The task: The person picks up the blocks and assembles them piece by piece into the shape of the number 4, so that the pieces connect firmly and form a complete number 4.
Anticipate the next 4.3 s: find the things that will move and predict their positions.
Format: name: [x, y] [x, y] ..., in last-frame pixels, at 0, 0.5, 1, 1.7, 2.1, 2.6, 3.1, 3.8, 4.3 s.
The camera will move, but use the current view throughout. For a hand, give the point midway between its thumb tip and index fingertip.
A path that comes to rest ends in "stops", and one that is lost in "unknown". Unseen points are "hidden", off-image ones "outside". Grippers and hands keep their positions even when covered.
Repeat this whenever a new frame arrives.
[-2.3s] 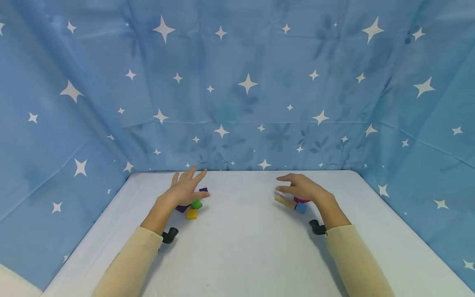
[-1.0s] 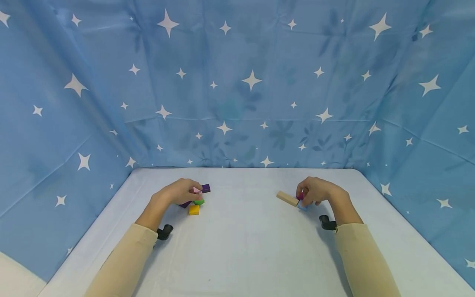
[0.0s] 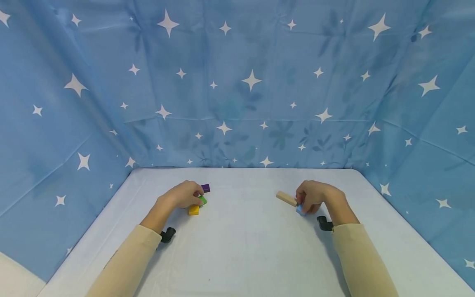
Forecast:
light green square block: [202, 200] [204, 201] [208, 203] [218, 208] [224, 211] [237, 214] [236, 217] [239, 223] [241, 224]
light blue square block: [301, 210] [291, 213] [281, 211] [269, 206] [262, 205] [257, 203] [254, 204] [250, 208] [247, 210]
left hand: [206, 201] [209, 202] [213, 203] [221, 210] [227, 213] [239, 216] [239, 219] [241, 225] [241, 225]
right hand: [306, 211] [297, 214] [288, 213] [275, 208] [268, 207] [262, 204] [260, 205] [255, 208] [253, 211]

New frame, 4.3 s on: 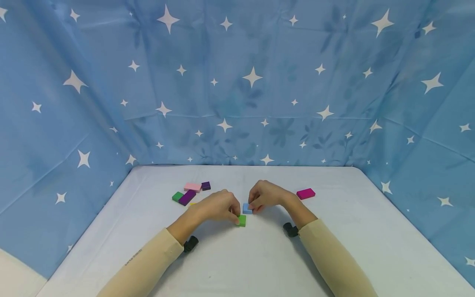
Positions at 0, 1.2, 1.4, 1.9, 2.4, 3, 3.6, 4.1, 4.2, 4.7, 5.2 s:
right hand: [253, 209] [250, 213] [250, 214] [249, 215] stops

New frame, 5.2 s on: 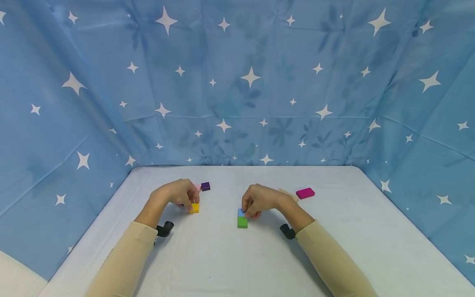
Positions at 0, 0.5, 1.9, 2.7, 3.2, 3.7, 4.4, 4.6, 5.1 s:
yellow square block: [194, 208] [195, 207] [218, 202] [234, 201] [236, 203] [238, 205] stops
left hand: [197, 209] [197, 208] [221, 203] [235, 202] [237, 204] [240, 206] stops

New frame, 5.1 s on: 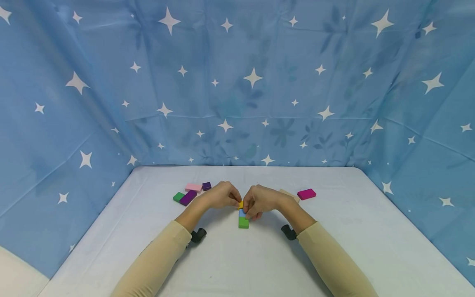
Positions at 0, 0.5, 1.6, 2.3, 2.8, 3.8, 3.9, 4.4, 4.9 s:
left hand: [243, 205] [244, 205] [245, 207] [245, 207] [245, 207] [245, 206] [245, 206] [246, 215] [246, 217]

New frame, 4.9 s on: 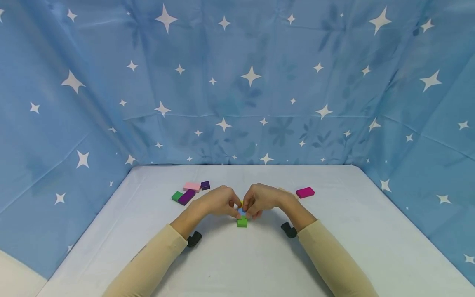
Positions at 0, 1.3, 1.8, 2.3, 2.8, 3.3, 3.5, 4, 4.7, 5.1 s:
long natural wood block: [288, 195] [288, 195] [288, 195] [287, 196] [286, 196] [280, 197] [276, 202] [277, 203] [267, 200] [264, 199]
right hand: [249, 216] [271, 193] [281, 189] [290, 194] [290, 196] [281, 200] [276, 203] [282, 206] [274, 203] [270, 202]

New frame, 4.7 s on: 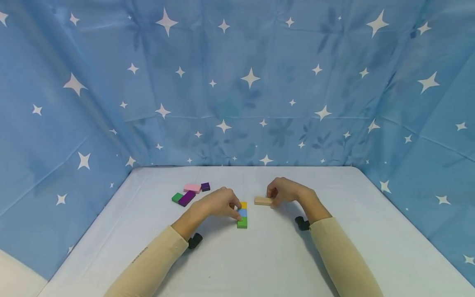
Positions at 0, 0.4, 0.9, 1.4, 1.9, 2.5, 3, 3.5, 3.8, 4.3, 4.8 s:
long natural wood block: [266, 201] [263, 200] [261, 199] [258, 200] [254, 199] [251, 200] [248, 200] [246, 200] stops
right hand: [274, 204] [270, 203] [265, 202] [262, 203] [261, 202] [258, 204] [255, 203] stops

